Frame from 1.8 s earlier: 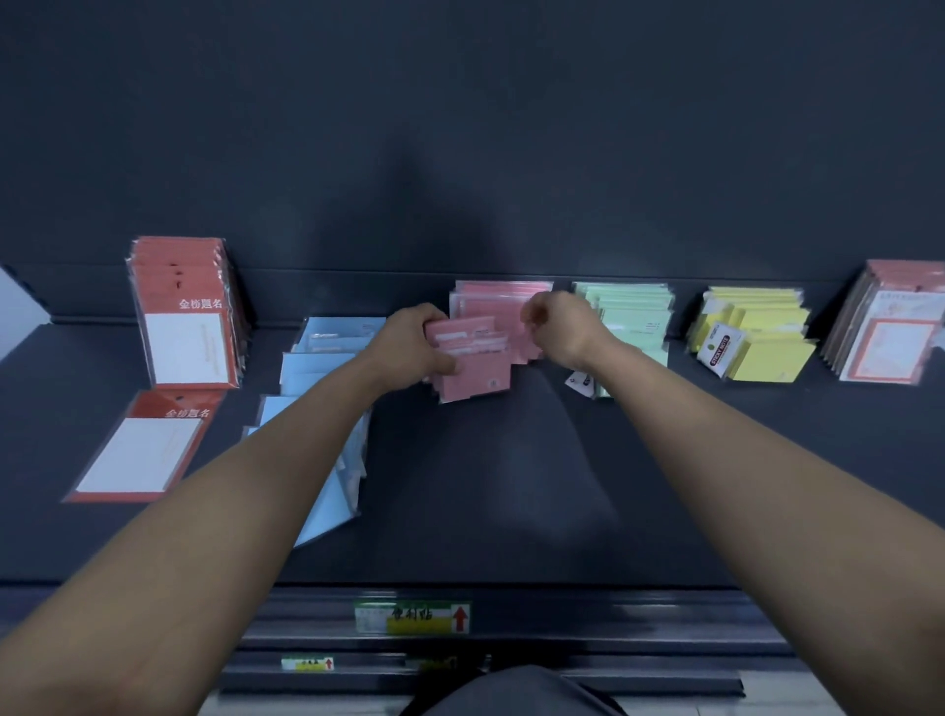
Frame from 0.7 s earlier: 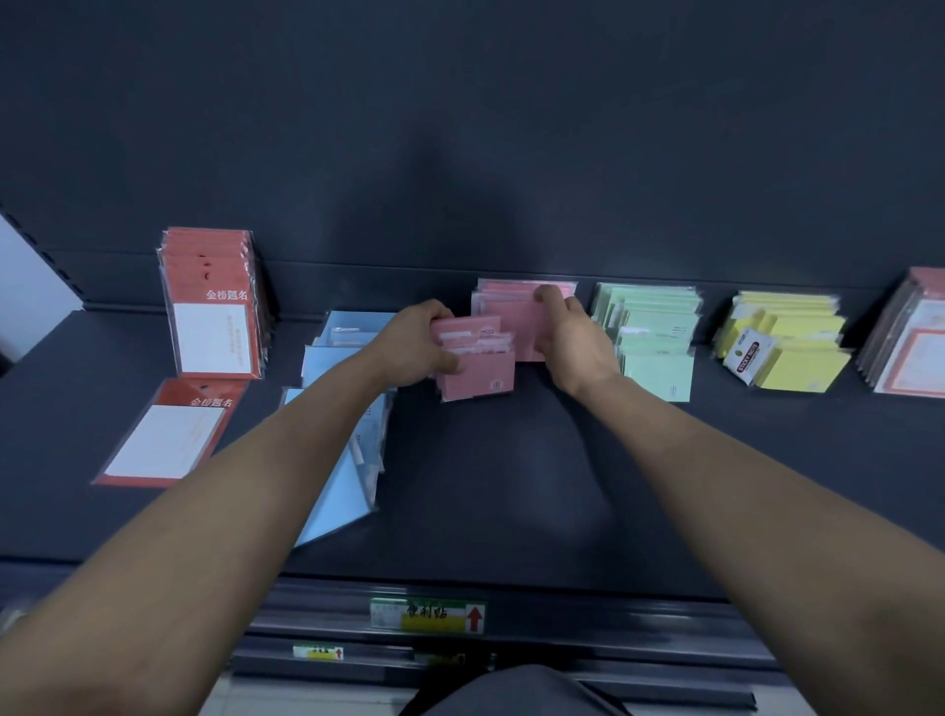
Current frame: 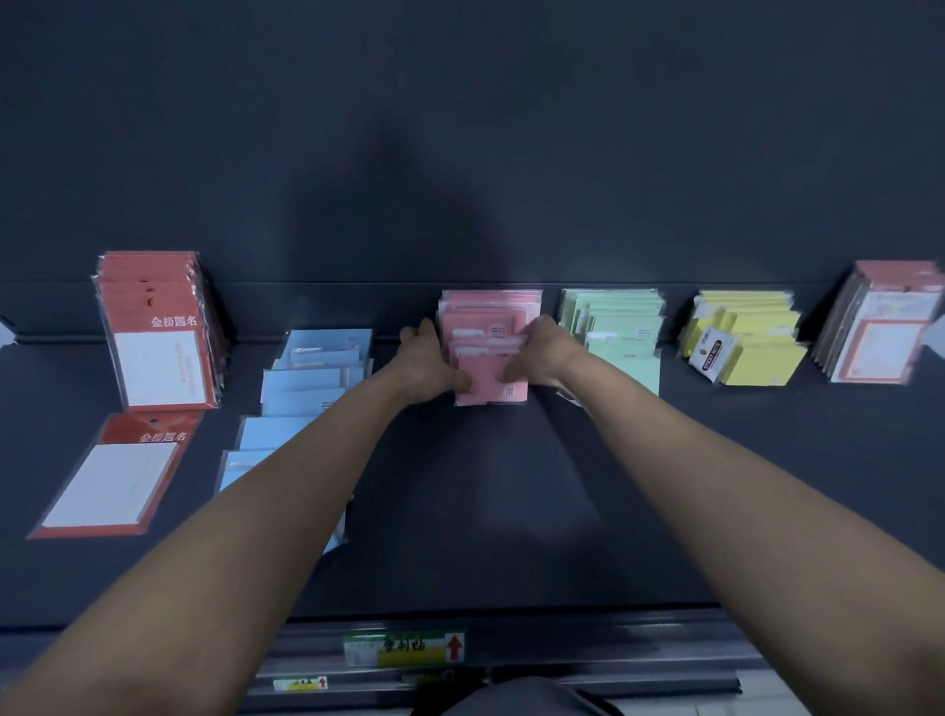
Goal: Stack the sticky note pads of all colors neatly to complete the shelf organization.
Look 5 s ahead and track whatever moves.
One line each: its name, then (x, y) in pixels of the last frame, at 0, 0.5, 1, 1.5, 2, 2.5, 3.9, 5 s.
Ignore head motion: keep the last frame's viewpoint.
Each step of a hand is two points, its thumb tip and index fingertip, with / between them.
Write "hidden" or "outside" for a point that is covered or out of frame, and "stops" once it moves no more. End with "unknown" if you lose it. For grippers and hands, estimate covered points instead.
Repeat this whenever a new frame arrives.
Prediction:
wide blue sticky note pad: (328, 343) (328, 343) (328, 343) (328, 343) (328, 343) (328, 343) (328, 343) (365, 313)
bunch of blue sticky note pads: (304, 390) (304, 390) (304, 390) (304, 390) (304, 390) (304, 390) (304, 390) (332, 403)
square blue sticky note pad: (298, 538) (298, 538) (298, 538) (298, 538) (298, 538) (298, 538) (278, 530) (282, 513)
left hand: (475, 385)/(438, 324) (482, 366)/(461, 316) (480, 367)/(448, 327) (485, 375)/(434, 321) (585, 374)/(564, 350) (591, 385)/(581, 372) (267, 544)/(263, 446) (306, 419)/(283, 355)
right hand: (497, 377)/(537, 332) (506, 362)/(538, 326) (518, 355)/(532, 349) (526, 364)/(541, 367) (646, 350)/(657, 355) (645, 396)/(649, 400) (321, 432)/(327, 404) (388, 303)/(376, 296)

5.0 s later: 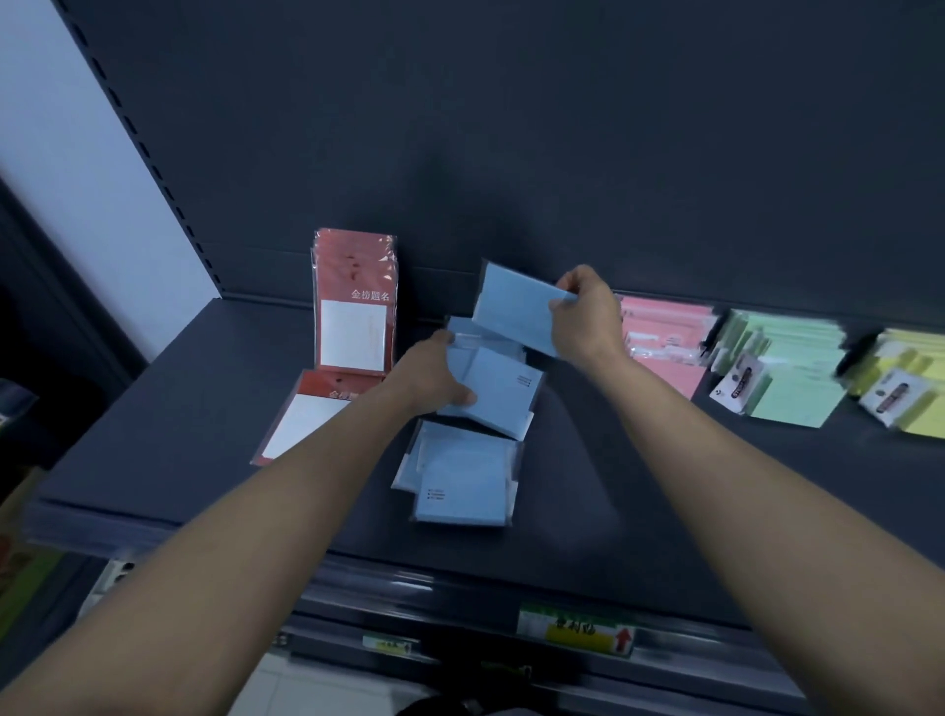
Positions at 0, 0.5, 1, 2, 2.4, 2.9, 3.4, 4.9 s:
wide blue sticky note pad: (521, 309) (483, 325) (547, 299) (549, 296) (528, 296) (522, 297) (513, 294) (504, 290)
wide blue sticky note pad: (484, 337) (484, 337) (484, 337) (504, 335) (494, 321) (497, 318) (496, 320) (476, 296)
bunch of blue sticky note pads: (498, 388) (486, 374) (477, 391) (477, 391) (477, 391) (477, 391) (477, 394) (502, 410)
left hand: (475, 399)/(453, 338) (461, 382)/(445, 338) (461, 349)/(457, 320) (475, 342)/(471, 331) (465, 326)/(463, 301) (473, 327)/(459, 307) (465, 389)/(466, 365) (471, 392)/(482, 357)
right hand: (569, 302)/(561, 294) (513, 327)/(511, 329) (585, 288)/(576, 288) (586, 280)/(575, 279) (565, 287)/(547, 292) (531, 313)/(534, 305) (534, 305)/(552, 299) (526, 404)/(533, 392)

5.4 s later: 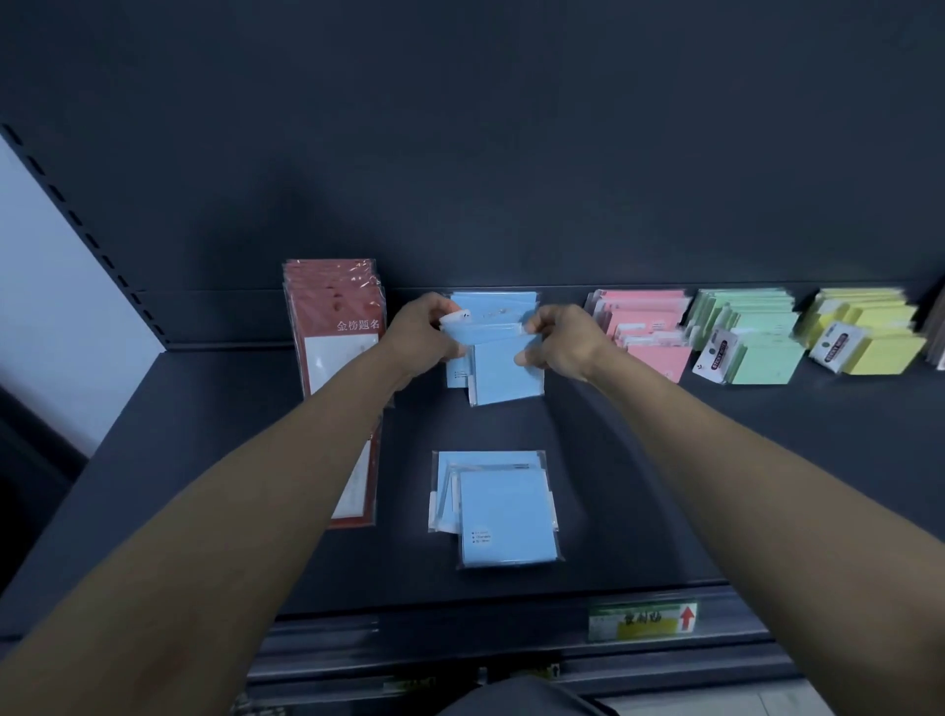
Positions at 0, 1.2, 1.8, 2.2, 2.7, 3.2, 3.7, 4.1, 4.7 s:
bunch of blue sticky note pads: (499, 363) (481, 348) (482, 329) (495, 325) (499, 318) stops
small blue sticky note pad: hidden (539, 352) (504, 356) (499, 354) (504, 342) (515, 350) stops
wide blue sticky note pad: (484, 462) (484, 462) (484, 462) (484, 462) (484, 462) (484, 462) (494, 478) (446, 433) (472, 367)
square blue sticky note pad: (506, 517) (506, 517) (506, 517) (506, 517) (506, 517) (506, 517) (507, 519) (485, 416) (501, 400)
left hand: (461, 354)/(462, 321) (475, 337)/(461, 317) (465, 336)/(440, 293) (465, 364)/(462, 341) (468, 355)/(449, 333) (504, 455)/(486, 436) (496, 520)/(474, 463) (477, 432)/(456, 368) (443, 358)/(460, 345)
right hand: (517, 363)/(529, 340) (548, 365)/(545, 352) (523, 366)/(531, 351) (506, 369)/(527, 343) (515, 354)/(533, 338) (531, 355)/(539, 349) (517, 377)/(528, 373) (480, 352)/(504, 379) (507, 399)/(523, 366)

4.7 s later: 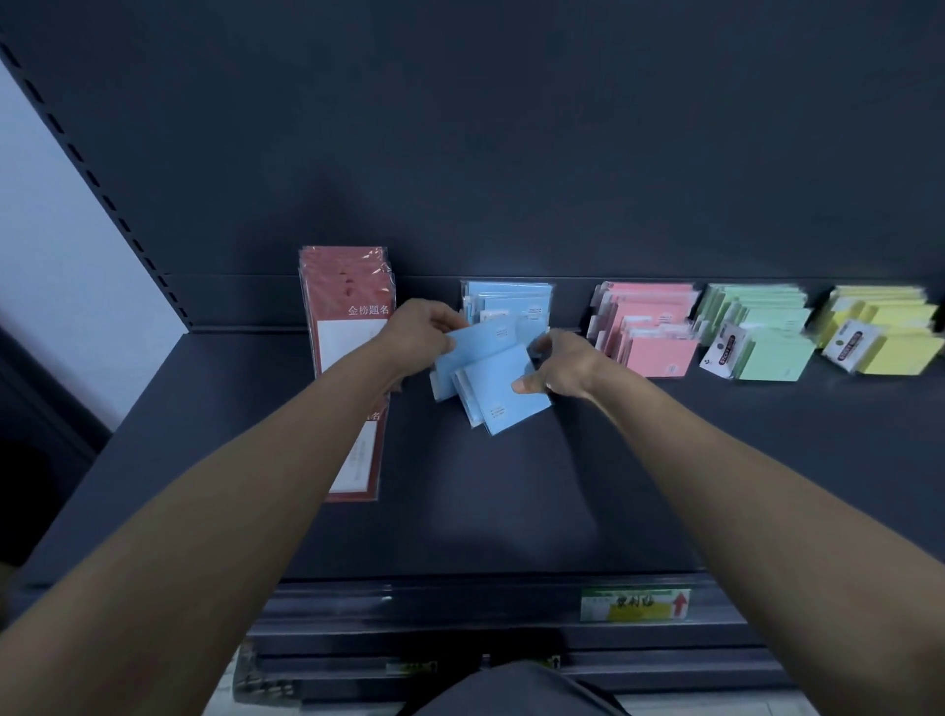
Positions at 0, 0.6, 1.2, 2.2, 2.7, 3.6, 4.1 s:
wide blue sticky note pad: (474, 350) (452, 323) (435, 286) (437, 292) (436, 284) (499, 293) (506, 284)
square blue sticky note pad: (506, 388) (515, 413) (527, 342) (513, 334) (529, 343) (531, 347) (525, 331)
left hand: (449, 344)/(467, 332) (409, 313)/(436, 295) (391, 296)/(407, 268) (398, 292)/(413, 271) (404, 295)/(411, 266) (492, 307)/(469, 300) (490, 324)/(474, 304)
right hand: (511, 386)/(529, 356) (521, 411)/(526, 393) (532, 345)/(537, 326) (505, 342)/(538, 307) (517, 351)/(543, 314) (527, 354)/(541, 313) (518, 340)/(549, 330)

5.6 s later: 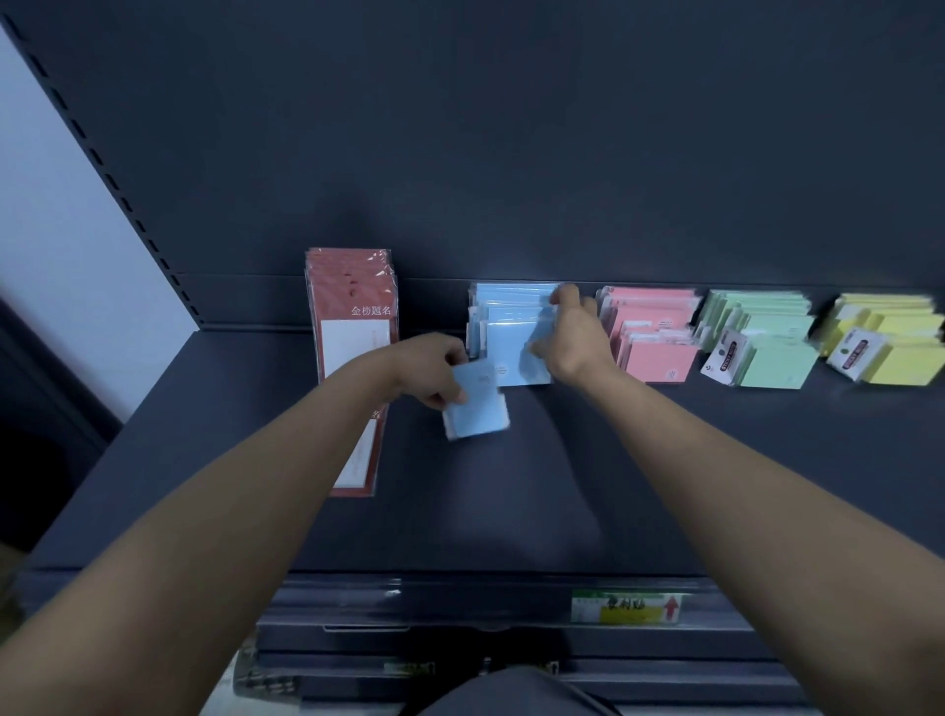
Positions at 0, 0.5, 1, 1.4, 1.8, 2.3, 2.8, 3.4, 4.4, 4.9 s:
small blue sticky note pad: hidden hidden hidden (543, 357) (556, 316) (549, 354) (523, 362) (524, 360) (528, 352) (528, 352)
square blue sticky note pad: (518, 351) (526, 323) (526, 323) (526, 323) (526, 323) (526, 323) (526, 314) (526, 315) (527, 323) (527, 323)
small blue sticky note packs: (475, 400) (511, 385) (523, 372) (488, 355) (495, 349) (503, 342) (519, 342) stops
red and white note pack: (357, 455) (357, 455) (357, 455) (357, 455) (357, 455) (357, 455) (357, 455) (357, 455) (321, 453) (316, 451)
left hand: (459, 400)/(466, 381) (501, 400)/(485, 356) (505, 401)/(499, 353) (476, 380)/(460, 345) (482, 376)/(471, 334) (505, 374)/(479, 334) (505, 380)/(484, 338) (503, 380)/(464, 331) (357, 452)/(320, 412) (341, 463)/(331, 432)
right hand: (544, 338)/(551, 304) (542, 352)/(549, 326) (544, 341)/(533, 342) (561, 340)/(560, 336) (592, 307)/(584, 313) (584, 357)/(584, 340) (548, 376)/(546, 367) (573, 363)/(575, 357) (366, 352)/(417, 311) (367, 348)/(388, 330)

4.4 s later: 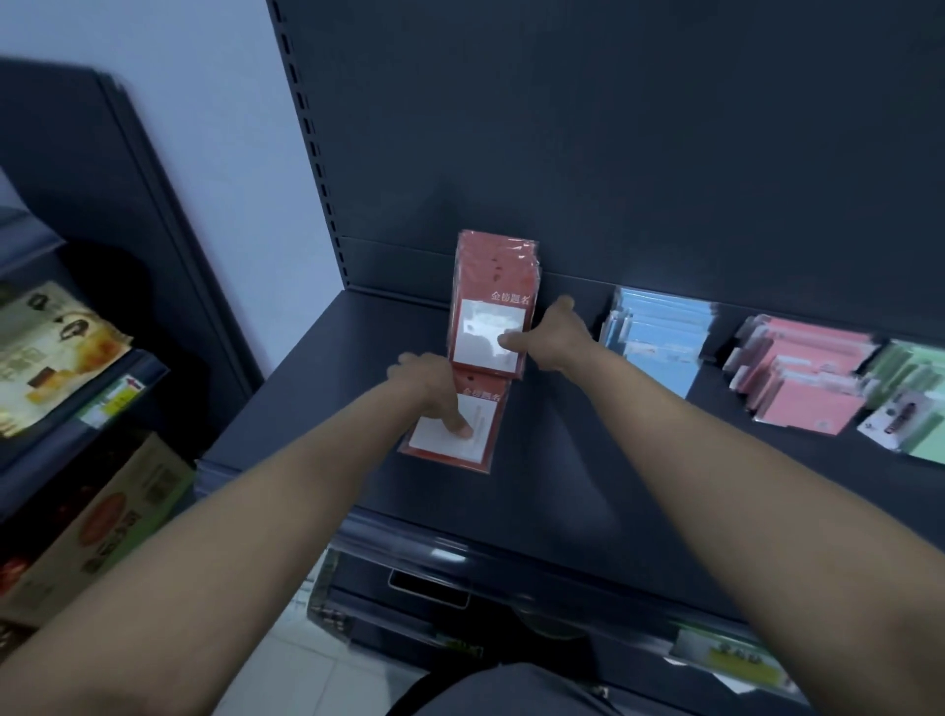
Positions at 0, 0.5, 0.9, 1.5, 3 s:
red and white note pack: (458, 422) (458, 420) (457, 363) (489, 319) (512, 314)
stack of red and white note packs: (493, 304) (494, 304) (491, 287) (489, 292) (519, 292)
left hand: (476, 429)/(444, 385) (461, 435)/(451, 404) (439, 367)/(444, 356) (478, 335)/(478, 290) (511, 334)/(504, 292)
right hand: (501, 337)/(552, 306) (498, 333)/(518, 320) (505, 314)/(509, 316) (496, 349)/(504, 320) (529, 346)/(557, 315)

